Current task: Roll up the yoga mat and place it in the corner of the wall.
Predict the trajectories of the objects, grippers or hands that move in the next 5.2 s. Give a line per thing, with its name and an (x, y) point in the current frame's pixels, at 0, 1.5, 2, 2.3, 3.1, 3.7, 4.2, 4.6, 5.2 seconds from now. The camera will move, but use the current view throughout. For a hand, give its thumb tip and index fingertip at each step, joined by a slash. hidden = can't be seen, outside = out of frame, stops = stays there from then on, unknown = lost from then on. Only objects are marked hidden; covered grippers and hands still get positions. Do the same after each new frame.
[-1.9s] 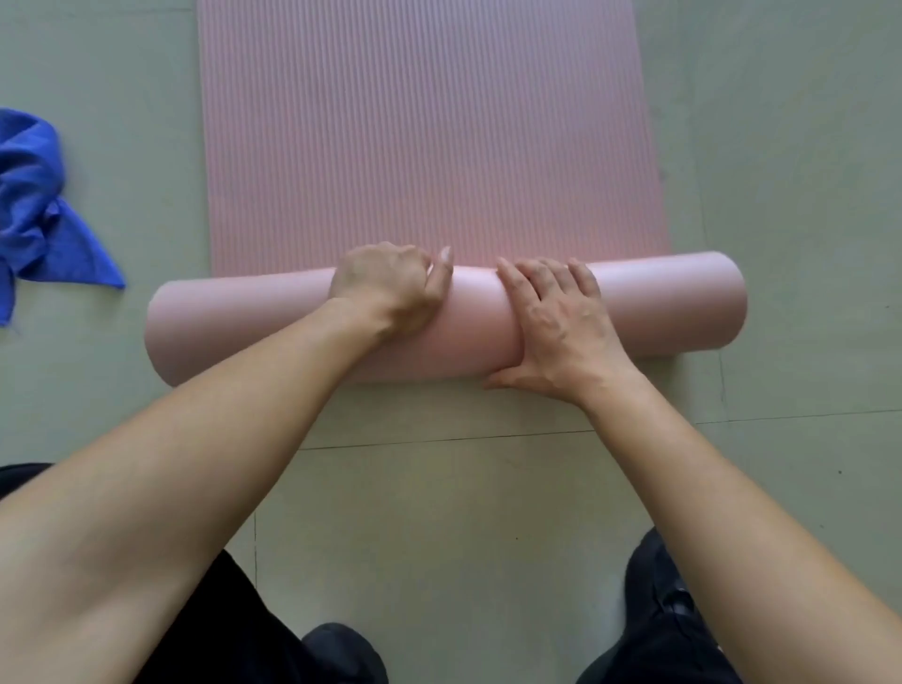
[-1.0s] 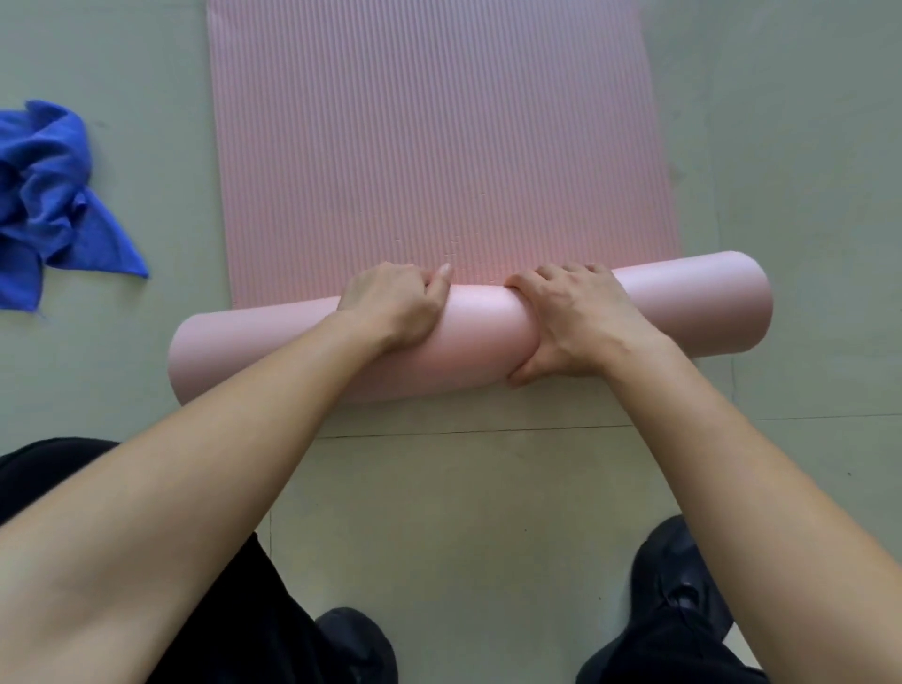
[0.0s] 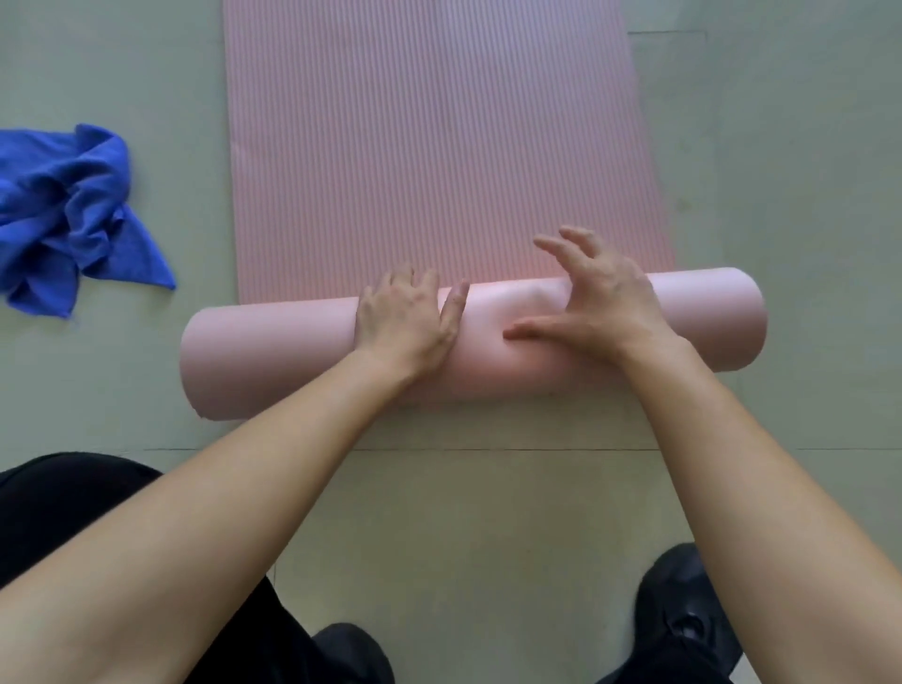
pink yoga mat: (472, 310) (450, 280) (440, 275) (464, 296) (500, 270) (509, 295) (505, 216) (502, 245) (469, 242)
left hand: (462, 285)/(429, 294) (437, 261)/(403, 283) (430, 233)/(397, 258) (452, 247)/(427, 278) (471, 195)/(445, 205) (496, 222)/(459, 254) (507, 187)/(465, 171) (496, 178)/(464, 201) (519, 202)/(468, 175)
right hand: (507, 331)/(537, 240) (480, 330)/(490, 245) (512, 337)/(480, 205) (539, 356)/(533, 301) (579, 311)/(582, 193) (587, 344)/(562, 240) (579, 299)/(604, 152) (606, 289)/(582, 192) (626, 163)/(771, 183)

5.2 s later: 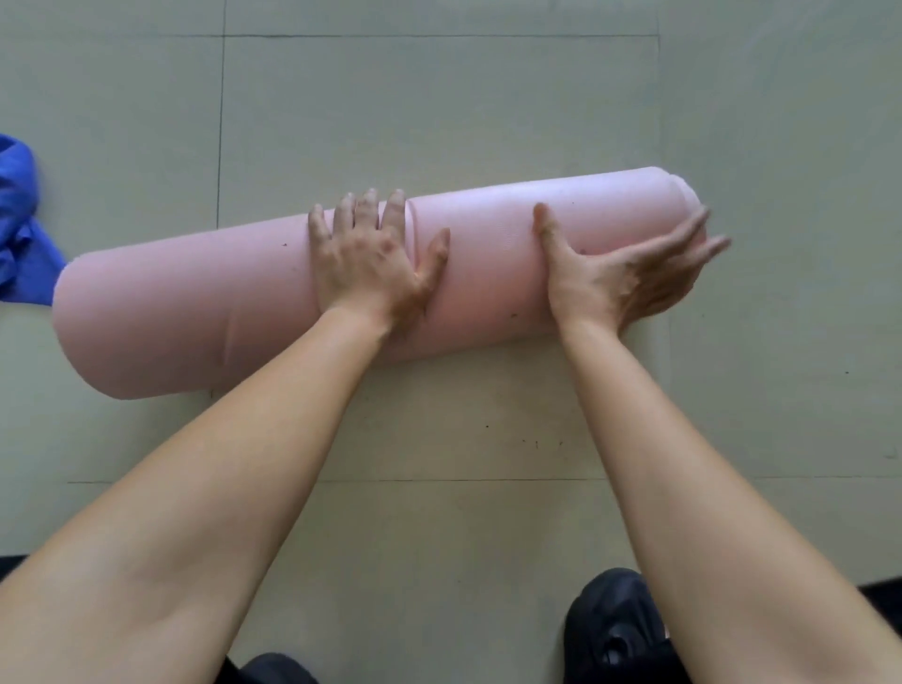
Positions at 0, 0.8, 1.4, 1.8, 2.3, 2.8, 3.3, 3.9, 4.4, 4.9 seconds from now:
pink yoga mat: (388, 279) (506, 243) (612, 286) (555, 403) (490, 364) outside hidden hidden hidden hidden
left hand: (438, 239)/(391, 202) (380, 102)/(376, 108) unknown
right hand: (544, 204)/(698, 224) (604, 107)/(801, 179) unknown

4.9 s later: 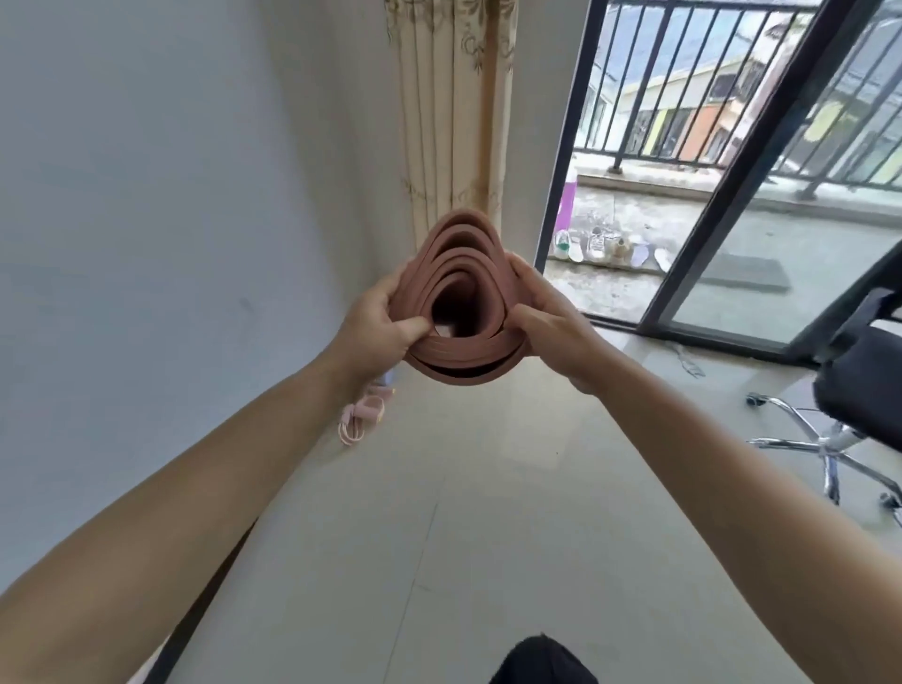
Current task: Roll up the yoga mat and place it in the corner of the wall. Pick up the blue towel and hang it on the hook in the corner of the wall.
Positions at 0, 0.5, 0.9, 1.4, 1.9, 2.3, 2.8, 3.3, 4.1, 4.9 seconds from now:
pink yoga mat: (459, 296) (427, 230) (385, 216) (391, 253) (384, 280) stops
left hand: (428, 326)/(435, 270) (427, 179)/(425, 160) (374, 154)/(371, 137) (369, 190)/(363, 183) (367, 217)/(365, 220) (347, 206)/(344, 210) (307, 74)/(292, 60) (293, 71)/(258, 41) (397, 502)/(358, 586) unknown
right hand: (514, 319)/(487, 254) (462, 169)/(446, 146) (393, 148)/(391, 133) (387, 181)/(381, 174) (389, 220)/(385, 218) (381, 192)/(378, 194) (350, 59)/(347, 46) (291, 68)/(268, 36) (250, 425)/(155, 411) unknown

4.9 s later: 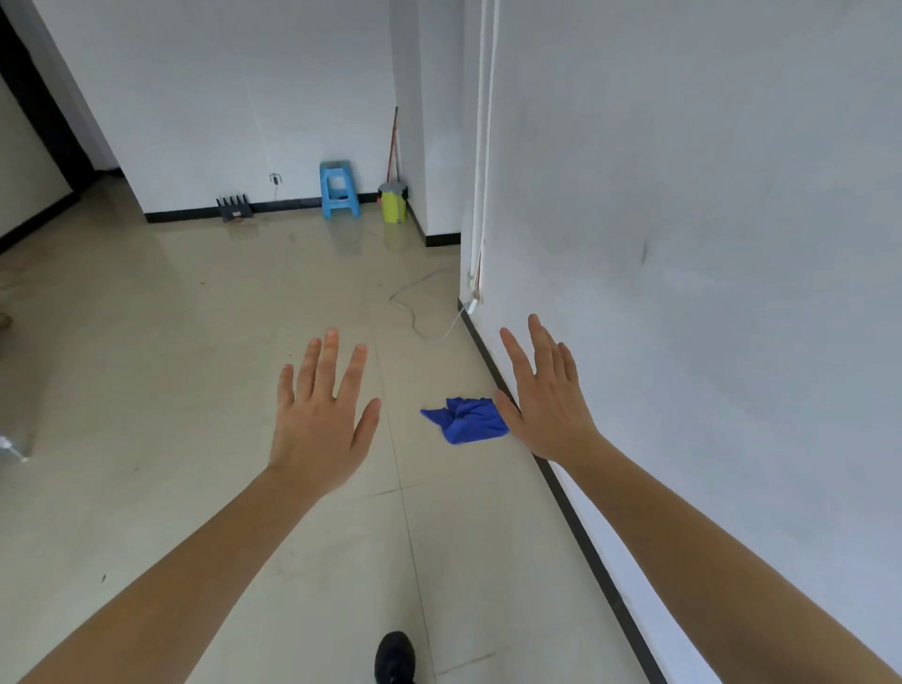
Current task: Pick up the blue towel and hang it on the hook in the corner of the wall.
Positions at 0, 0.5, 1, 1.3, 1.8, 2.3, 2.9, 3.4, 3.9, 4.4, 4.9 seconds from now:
blue towel: (468, 420) (468, 420) (468, 420) (468, 420) (468, 420) (467, 400) (465, 268) (473, 205) (547, 228) (608, 664) hidden
left hand: (372, 402)/(355, 352) (415, 257)/(410, 236) (452, 273)/(450, 261) (456, 328)/(454, 321) (458, 434)/(464, 433) (455, 416)/(452, 412) (448, 246)/(452, 243) (470, 164)/(467, 161) (565, 180)/(573, 171) (878, 570)/(874, 589) unknown
right hand: (500, 392)/(514, 334) (489, 280)/(502, 244) (496, 287)/(503, 269) (490, 343)/(492, 332) (486, 436)/(483, 426) (478, 408)/(478, 409) (485, 252)/(482, 255) (496, 181)/(505, 182) (577, 229)/(578, 231) outside unknown

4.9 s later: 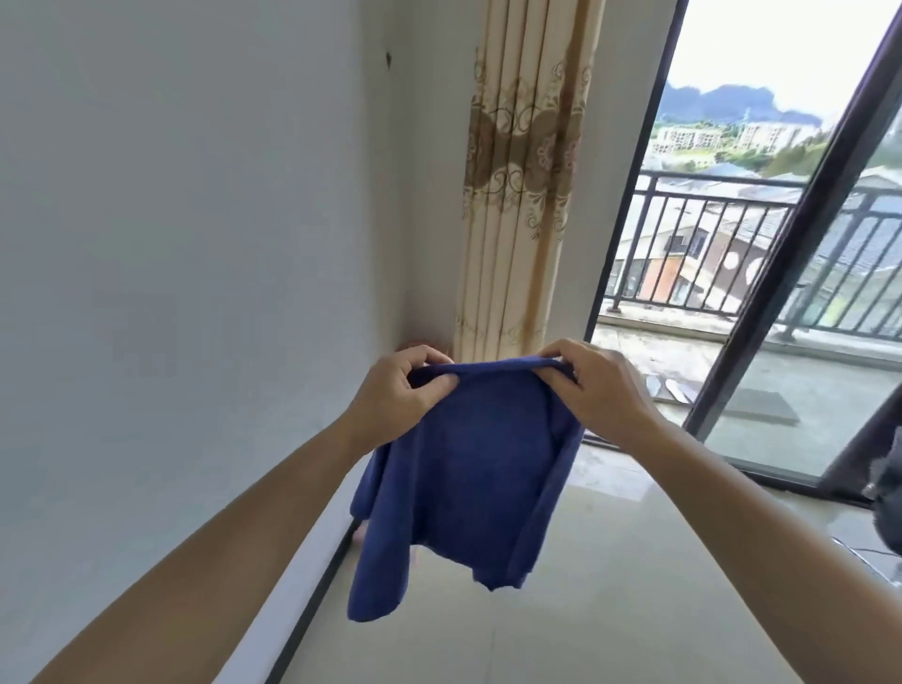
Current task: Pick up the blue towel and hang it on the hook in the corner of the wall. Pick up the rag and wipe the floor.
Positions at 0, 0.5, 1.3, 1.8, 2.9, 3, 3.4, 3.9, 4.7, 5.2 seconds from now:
blue towel: (469, 472) (534, 319) (416, 171) (394, 136) hidden hidden hidden hidden hidden hidden
left hand: (447, 374)/(456, 376) (499, 258)/(504, 259) (399, 115)/(398, 110) (376, 68)/(377, 63) (489, 236)/(480, 194) (585, 287)/(599, 247) unknown
right hand: (543, 364)/(538, 364) (548, 269)/(547, 266) (429, 122)/(421, 117) (398, 81)/(389, 65) (380, 190)/(359, 146) (410, 241)/(378, 188) outside unknown

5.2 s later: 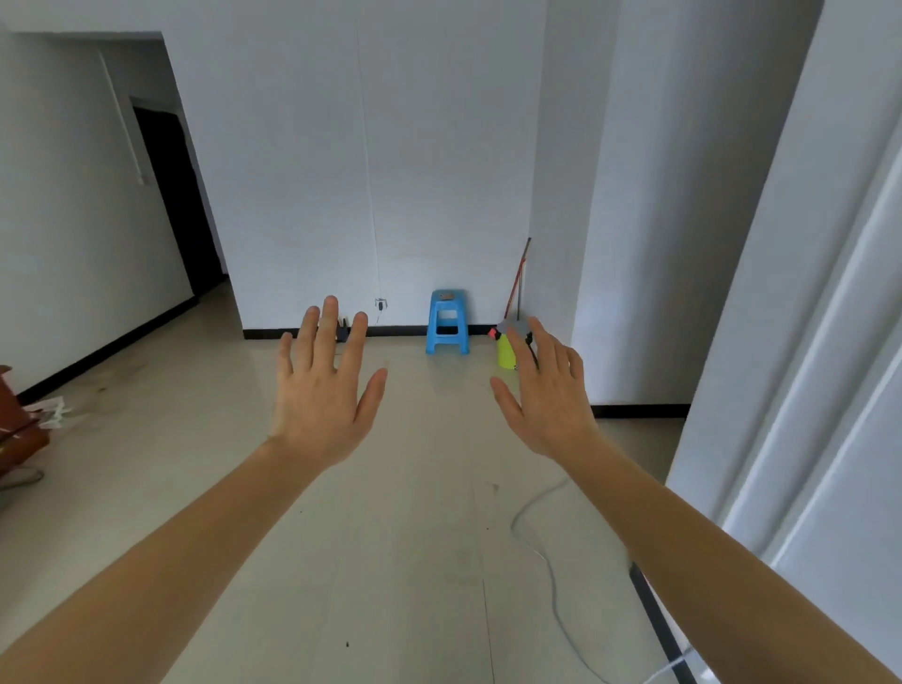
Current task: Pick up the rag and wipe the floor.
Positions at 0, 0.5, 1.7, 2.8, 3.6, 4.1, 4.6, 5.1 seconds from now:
brownish-grey rag: (447, 295) (447, 295) (447, 295) (447, 295) (446, 296) (470, 243) (487, 208) (468, 216)
left hand: (377, 372)/(356, 321) (423, 264)/(414, 244) (434, 222)/(428, 217) (434, 245)/(433, 241) (433, 298)/(434, 298) (452, 245)/(455, 244) (478, 206)/(482, 202) (476, 206)/(484, 202)
right hand: (498, 378)/(514, 334) (484, 278)/(493, 260) (463, 230)/(467, 222) (455, 248)/(457, 245) (450, 296)/(451, 297) (473, 245)/(476, 246) (491, 210)/(492, 211) (465, 215)/(465, 215)

